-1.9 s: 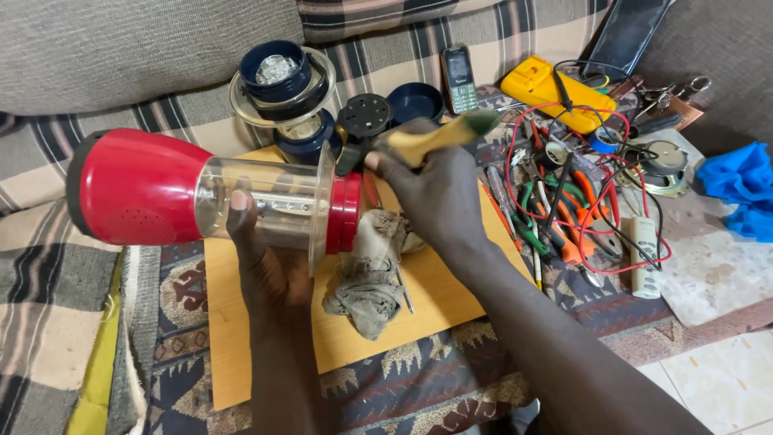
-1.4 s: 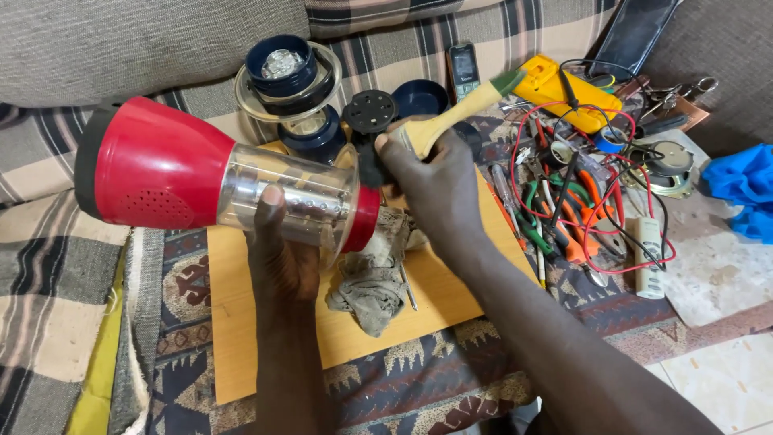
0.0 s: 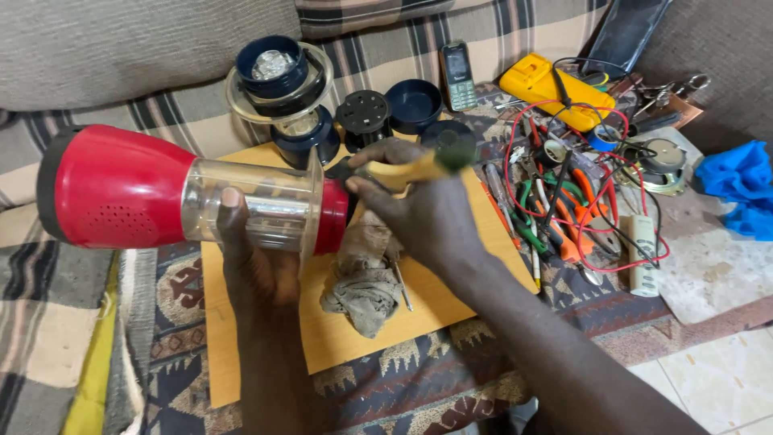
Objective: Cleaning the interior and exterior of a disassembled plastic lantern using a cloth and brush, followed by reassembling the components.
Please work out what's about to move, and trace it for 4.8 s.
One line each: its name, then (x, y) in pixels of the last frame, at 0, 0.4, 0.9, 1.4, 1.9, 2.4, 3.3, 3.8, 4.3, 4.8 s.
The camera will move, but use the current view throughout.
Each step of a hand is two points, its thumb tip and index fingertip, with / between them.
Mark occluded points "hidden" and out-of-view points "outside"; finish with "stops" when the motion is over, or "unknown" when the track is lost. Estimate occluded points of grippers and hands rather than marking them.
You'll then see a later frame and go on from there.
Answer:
red lantern with clear globe: (193, 199) (203, 201) (204, 197) (186, 218) (191, 221) (190, 223) (191, 219) (199, 204) (193, 206) (207, 202)
paintbrush with green-tipped wooden handle: (393, 175) (369, 203) (418, 146) (358, 218) (442, 174) (441, 195) stops
grey cleaning cloth: (365, 280) (365, 280) (365, 280) (365, 280) (365, 280) (365, 280) (353, 236) (354, 253) (348, 253) (357, 263)
left hand: (229, 189)/(228, 170) (244, 188)/(242, 170) (235, 181)/(242, 170) (195, 184)/(222, 173) (205, 191)/(216, 184) (208, 191)/(221, 180) (187, 192)/(218, 177) (233, 182)/(235, 171) (234, 172)/(210, 169) (253, 185)/(232, 175)
right hand: (350, 190)/(351, 168) (344, 202)/(334, 184) (355, 170)/(375, 160) (322, 253)/(332, 224) (439, 212)/(452, 188) (369, 273)/(373, 269) (349, 183)/(344, 176) (342, 200)/(341, 181) (337, 198)/(335, 185) (343, 201)/(344, 192)

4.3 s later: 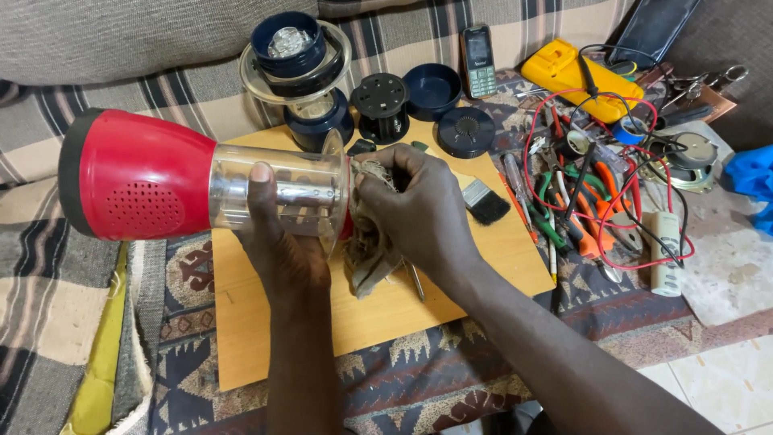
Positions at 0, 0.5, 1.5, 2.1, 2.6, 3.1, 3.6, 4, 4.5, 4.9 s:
red lantern with clear globe: (211, 185) (225, 182) (212, 190) (208, 184) (218, 178) (222, 181) (225, 189) (220, 191) (219, 203) (210, 220)
grey cleaning cloth: (368, 239) (380, 249) (375, 253) (389, 241) (389, 235) (381, 245) (378, 255) (370, 259) (368, 272) (409, 215)
left hand: (255, 151)/(228, 149) (273, 165)/(250, 155) (247, 161)/(247, 156) (249, 158)/(241, 153) (258, 153)/(239, 141) (263, 152)/(249, 145) (264, 165)/(264, 160) (248, 162)/(259, 161) (237, 172)/(259, 183) (224, 183)/(257, 181)
right hand: (357, 183)/(355, 169) (362, 186)/(363, 178) (339, 207)/(345, 211) (355, 188)/(361, 183) (361, 171)/(369, 169) (352, 173)/(362, 173) (347, 179)/(357, 177) (338, 186)/(349, 186) (336, 199)/(335, 199) (317, 232)/(317, 219)

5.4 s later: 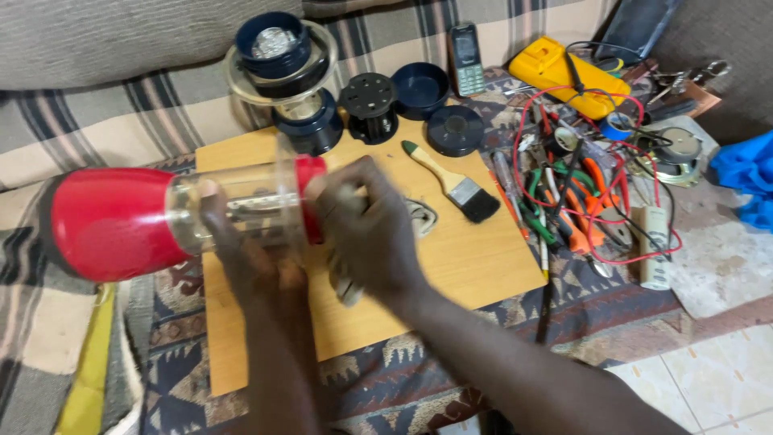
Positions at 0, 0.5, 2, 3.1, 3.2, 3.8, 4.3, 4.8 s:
red lantern with clear globe: (185, 214) (184, 218) (187, 195) (214, 183) (204, 188) (217, 177) (236, 159) (210, 186)
grey cleaning cloth: (343, 268) (344, 273) (354, 271) (365, 278) (362, 282) (363, 270) (378, 252) (373, 250)
left hand: (216, 172)/(251, 169) (214, 186)/(239, 192) (227, 159)/(243, 160) (269, 156)/(255, 161) (255, 151)/(249, 157) (278, 167)/(272, 156) (269, 166)/(279, 139) (215, 177)/(237, 154)
right hand: (325, 186)/(330, 192) (317, 194)/(331, 194) (314, 203)/(317, 153) (348, 183)/(347, 185) (343, 191)/(345, 180) (359, 167)/(356, 185) (399, 143)/(381, 158) (367, 168)/(354, 153)

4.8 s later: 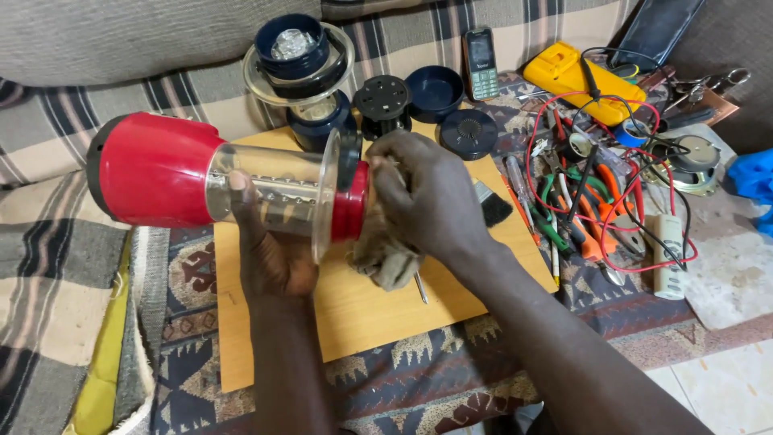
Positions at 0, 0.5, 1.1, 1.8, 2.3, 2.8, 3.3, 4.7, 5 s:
red lantern with clear globe: (226, 182) (189, 197) (192, 187) (207, 184) (215, 183) (260, 155) (225, 194) (229, 197) (212, 204)
grey cleaning cloth: (384, 249) (387, 251) (370, 233) (370, 268) (372, 273) (394, 261) (380, 255) (378, 276) (374, 285)
left hand: (231, 173)/(252, 152) (209, 186)/(223, 155) (228, 170)/(225, 157) (246, 173)/(246, 150) (249, 168)/(252, 148) (288, 160)/(278, 126) (234, 164)/(255, 150) (257, 149)/(237, 167) (231, 166)/(241, 161)
right hand: (380, 168)/(368, 153) (381, 192)/(369, 170) (353, 187)/(352, 162) (339, 174)/(325, 133) (344, 162)/(327, 127) (413, 149)/(402, 156) (374, 163)/(363, 147) (341, 184)/(334, 140) (339, 185)/(330, 137)

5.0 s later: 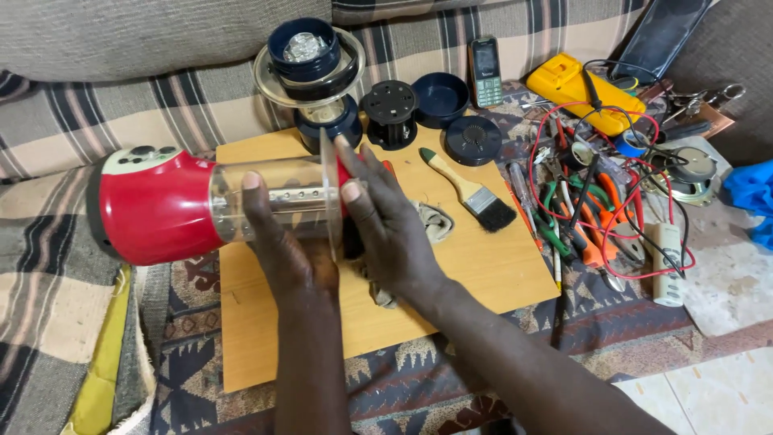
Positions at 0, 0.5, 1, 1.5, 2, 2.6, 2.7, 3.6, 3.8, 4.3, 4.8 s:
red lantern with clear globe: (222, 203) (256, 188) (272, 160) (238, 192) (207, 206) (253, 180) (245, 181) (218, 217) (209, 214) (229, 182) (209, 186)
grey cleaning cloth: (382, 288) (390, 268) (396, 258) (383, 252) (372, 278) (387, 260) (382, 260) (411, 218) (421, 221) (379, 235) (368, 249)
left hand: (244, 166)/(251, 161) (298, 163)/(273, 155) (308, 159)/(286, 139) (269, 166)/(281, 161) (246, 162)/(258, 173) (311, 160)/(275, 154) (303, 163)/(269, 159) (222, 181)/(259, 185) (210, 183)/(247, 179) (254, 176)/(256, 158) (252, 181)/(242, 156)
right hand: (350, 187)/(341, 140) (367, 153)/(357, 145) (413, 143)/(396, 164) (383, 157)/(384, 120) (334, 197)/(341, 194) (367, 164)/(372, 169) (373, 160)/(376, 167) (332, 240)/(340, 232) (330, 231)/(335, 221) (362, 165)/(374, 146) (343, 186)/(354, 170)

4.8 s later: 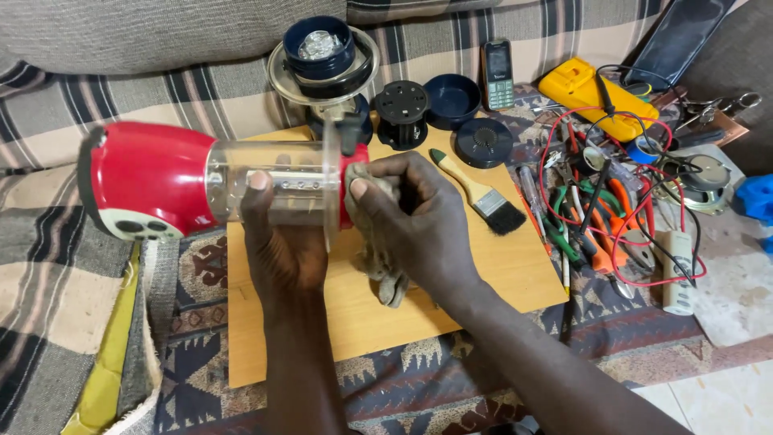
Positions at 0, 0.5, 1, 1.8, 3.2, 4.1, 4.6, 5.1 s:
red lantern with clear globe: (222, 181) (240, 165) (230, 171) (234, 168) (221, 193) (237, 195) (236, 210) (243, 205)
grey cleaning cloth: (380, 248) (387, 266) (391, 235) (391, 257) (389, 236) (378, 259) (356, 192) (364, 200)
left hand: (266, 177)/(255, 152) (298, 173)/(258, 136) (288, 159)/(231, 137) (297, 156)/(235, 134) (244, 170)/(236, 155) (241, 162)/(275, 151) (244, 167)/(276, 157) (246, 185)/(286, 148)
right hand: (357, 185)/(368, 169) (392, 167)/(390, 114) (397, 156)/(406, 144) (384, 173)/(393, 173) (402, 156)/(395, 175) (325, 207)/(356, 142) (334, 206)/(344, 178) (316, 201)/(335, 144)

